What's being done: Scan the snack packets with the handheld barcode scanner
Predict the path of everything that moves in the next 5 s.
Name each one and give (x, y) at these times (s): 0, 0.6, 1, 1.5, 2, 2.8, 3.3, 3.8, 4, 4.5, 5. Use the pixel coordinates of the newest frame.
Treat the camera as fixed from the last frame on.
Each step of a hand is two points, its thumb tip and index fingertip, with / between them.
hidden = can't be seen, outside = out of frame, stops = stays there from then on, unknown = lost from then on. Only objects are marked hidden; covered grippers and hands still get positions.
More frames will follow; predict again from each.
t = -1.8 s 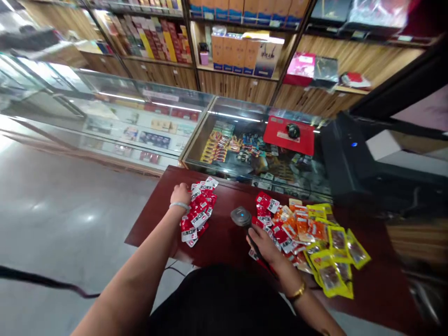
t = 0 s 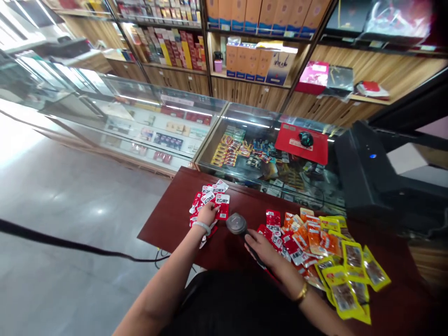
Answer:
handheld barcode scanner: (239, 227) (256, 229) (296, 235) (275, 235) (234, 235) (248, 231) (286, 235) (292, 230) (281, 225) (247, 230) (244, 231)
red and white snack packet: (222, 206) (213, 197) hidden hidden hidden hidden hidden hidden hidden hidden hidden
red and white snack packet: hidden hidden (268, 231) (251, 225) (227, 217) (202, 204) hidden hidden hidden hidden hidden
red and white snack packet: (273, 218) (273, 218) (273, 218) (273, 218) (273, 218) (273, 218) (273, 218) (271, 216) (259, 218) (209, 232) (202, 220)
left hand: (217, 208)/(216, 211) (212, 204)/(206, 194) (264, 233)/(264, 221) (247, 219)/(248, 220) (219, 214)/(221, 215) (203, 206)/(198, 201) (269, 217)/(267, 210) (270, 224)/(264, 215) (261, 227)/(254, 219) (212, 228)/(207, 224) (210, 232)/(210, 224)
right hand: (245, 235)/(240, 235) (264, 239)/(259, 243) (302, 246)/(296, 254) (282, 244)/(278, 251) (240, 243)/(237, 244) (254, 240)/(249, 238) (293, 246)/(284, 247) (299, 241)/(291, 245) (288, 234)/(283, 242) (254, 239)/(248, 238) (251, 241)/(246, 241)

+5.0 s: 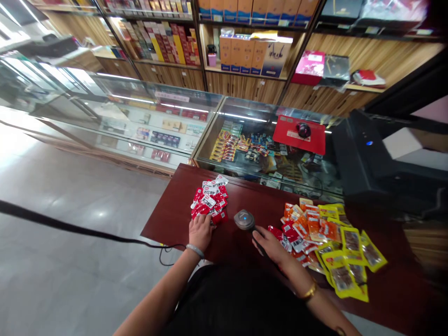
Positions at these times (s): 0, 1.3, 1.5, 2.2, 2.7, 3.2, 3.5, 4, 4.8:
handheld barcode scanner: (246, 222) (281, 235) (266, 232) (248, 225) (260, 229) (301, 240) (293, 237) (249, 231) (280, 232)
red and white snack packet: hidden (263, 222) (254, 219) (216, 209) (232, 209) (240, 211) stops
red and white snack packet: hidden hidden hidden (279, 235) (279, 235) (276, 229) (274, 226) (247, 212) (262, 214)
left hand: (213, 226)/(212, 218) (257, 220)/(256, 221) unknown
right hand: (253, 231)/(248, 231) (289, 244)/(282, 250) (275, 240)/(269, 246) (254, 234)/(249, 235) (267, 238)/(260, 241) (310, 251)/(299, 253) (301, 247)/(292, 250) (257, 240)/(250, 240) (289, 241)/(282, 245)

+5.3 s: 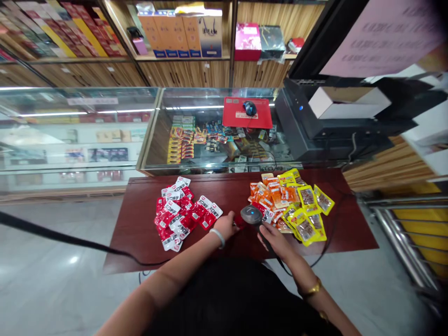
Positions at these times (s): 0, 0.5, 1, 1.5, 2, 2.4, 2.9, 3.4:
handheld barcode scanner: (236, 218) (229, 219) (215, 222) (216, 220) (225, 220) (215, 220) (222, 222) (263, 218)
red and white snack packet: (211, 216) (211, 216) (211, 216) (211, 216) (198, 203) (192, 200) (185, 201) (203, 210)
red and white snack packet: (238, 222) (215, 215) (203, 217) (198, 219) hidden hidden hidden hidden
left hand: (238, 229)/(234, 218) (215, 225)/(208, 219) (204, 227)/(196, 222) (199, 225)/(193, 220) (218, 219)/(224, 204) (201, 215)/(208, 202) (203, 211)/(202, 198) (251, 213)/(250, 213)

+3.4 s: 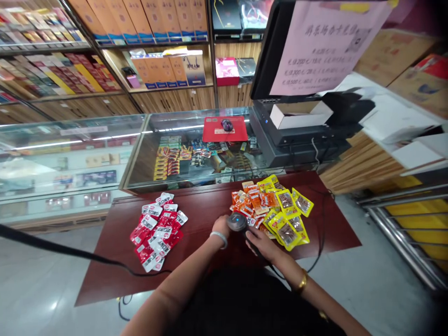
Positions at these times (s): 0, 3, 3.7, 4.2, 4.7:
handheld barcode scanner: (238, 224) (205, 214) (203, 215) (232, 211) (239, 209)
red and white snack packet: (245, 221) (186, 216) hidden hidden hidden
orange snack packet: hidden (201, 214) (188, 204) (190, 199) (190, 199)
left hand: (234, 222)/(233, 223) (204, 221)/(205, 222) (186, 210)/(180, 210) (230, 212)/(228, 209) (230, 211)/(228, 209)
right hand: (245, 231)/(244, 236) (210, 220)/(211, 225) (209, 221)/(210, 227) (238, 217)/(236, 223) (244, 215)/(244, 223)

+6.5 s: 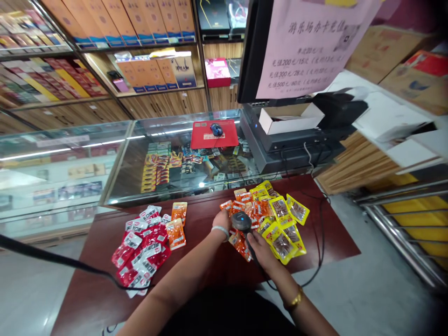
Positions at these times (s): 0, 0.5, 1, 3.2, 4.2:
handheld barcode scanner: (242, 224) (210, 235) (194, 245) (169, 270) (231, 239)
orange snack packet: (228, 208) (189, 225) (167, 238) stops
left hand: (233, 217)/(230, 216) (194, 229)/(191, 229) (167, 245)/(163, 246) (177, 274)/(173, 271) (224, 220)/(223, 204)
right hand: (247, 233)/(243, 237) (215, 244)/(217, 250) (199, 254)/(202, 257) (172, 280)/(179, 278) (237, 248)/(236, 253)

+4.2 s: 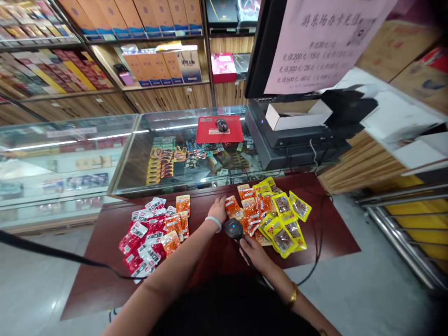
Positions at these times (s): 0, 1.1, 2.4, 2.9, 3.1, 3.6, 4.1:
handheld barcode scanner: (234, 231) (195, 251) (252, 239) (246, 240) (231, 244) (198, 253) (205, 244)
orange snack packet: (232, 206) (182, 262) (170, 254) (170, 254) (170, 254) hidden hidden
orange snack packet: hidden hidden (243, 217) (230, 224) (218, 227) (176, 232) (165, 236)
left hand: (227, 213)/(226, 198) (171, 267)/(171, 268) (241, 217)/(240, 206) (226, 221)/(225, 222) (211, 226)/(210, 227) (167, 237)/(167, 240) (165, 241)/(154, 232)
right hand: (240, 239)/(239, 244) (200, 259)/(203, 258) (259, 248)/(254, 251) (251, 248)/(247, 251) unknown

